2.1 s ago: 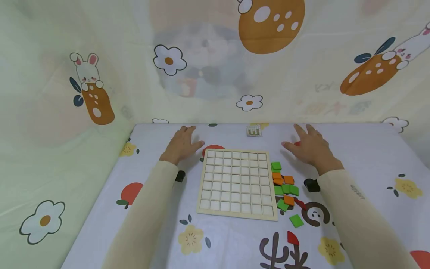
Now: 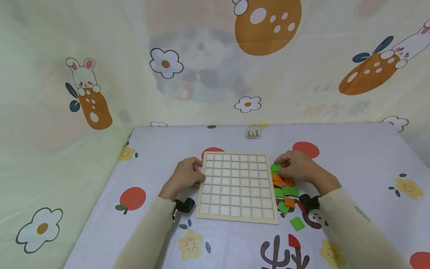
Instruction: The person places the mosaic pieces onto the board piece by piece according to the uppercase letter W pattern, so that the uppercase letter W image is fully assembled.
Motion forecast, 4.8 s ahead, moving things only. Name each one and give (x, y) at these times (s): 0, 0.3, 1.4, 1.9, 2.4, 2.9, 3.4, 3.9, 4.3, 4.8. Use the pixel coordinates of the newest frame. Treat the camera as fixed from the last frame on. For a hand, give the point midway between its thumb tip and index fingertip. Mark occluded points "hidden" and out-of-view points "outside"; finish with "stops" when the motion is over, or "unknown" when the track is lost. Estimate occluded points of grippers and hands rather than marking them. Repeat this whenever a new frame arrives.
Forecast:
green square mosaic tile: (275, 168) (275, 168) (277, 161) (278, 162) (274, 162) (263, 168) (256, 170) stops
right hand: (280, 167) (281, 168) (281, 159) (283, 162) (282, 163) (268, 169) (263, 171) stops

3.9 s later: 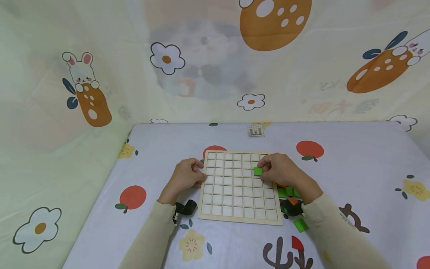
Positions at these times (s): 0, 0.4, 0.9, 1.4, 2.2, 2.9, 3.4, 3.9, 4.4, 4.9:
right hand: (264, 171) (264, 172) (263, 172) (263, 172) (263, 172) (276, 173) (283, 177) stops

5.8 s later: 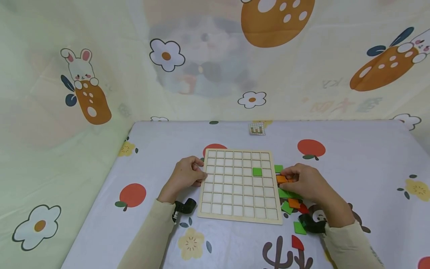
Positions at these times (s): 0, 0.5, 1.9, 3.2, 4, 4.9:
orange square mosaic tile: (282, 179) (281, 180) (264, 180) (258, 179) stops
right hand: (284, 180) (284, 181) (268, 181) (263, 181) stops

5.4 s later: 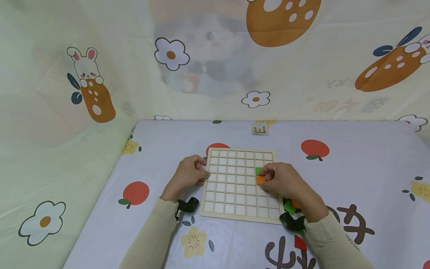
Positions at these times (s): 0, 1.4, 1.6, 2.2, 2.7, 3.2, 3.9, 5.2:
green square mosaic tile: hidden hidden hidden (304, 193) (304, 193) (302, 192) (292, 187) (268, 188)
right hand: (266, 181) (293, 171) (301, 174) (307, 191) (306, 194) (306, 193) (295, 189) (273, 187)

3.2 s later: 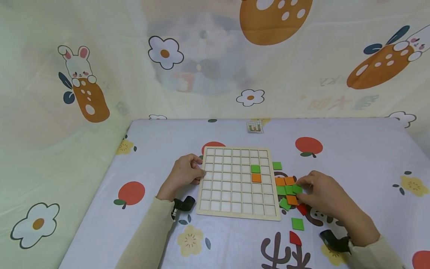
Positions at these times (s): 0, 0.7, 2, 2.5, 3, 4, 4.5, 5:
green square mosaic tile: (297, 189) (287, 184) (263, 186) (259, 186) stops
right hand: (301, 190) (289, 186) (268, 184) (266, 187) stops

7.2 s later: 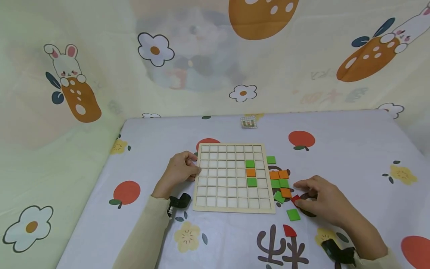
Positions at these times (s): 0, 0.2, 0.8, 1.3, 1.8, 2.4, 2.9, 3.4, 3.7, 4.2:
red square mosaic tile: (296, 200) (296, 200) (296, 203) (296, 201) (296, 202) (284, 198) (275, 198) (270, 196) (263, 194) (255, 192)
right hand: (298, 193) (299, 199) (300, 203) (298, 200) (299, 202) (288, 196) (280, 194) (277, 192) (270, 190) (264, 187)

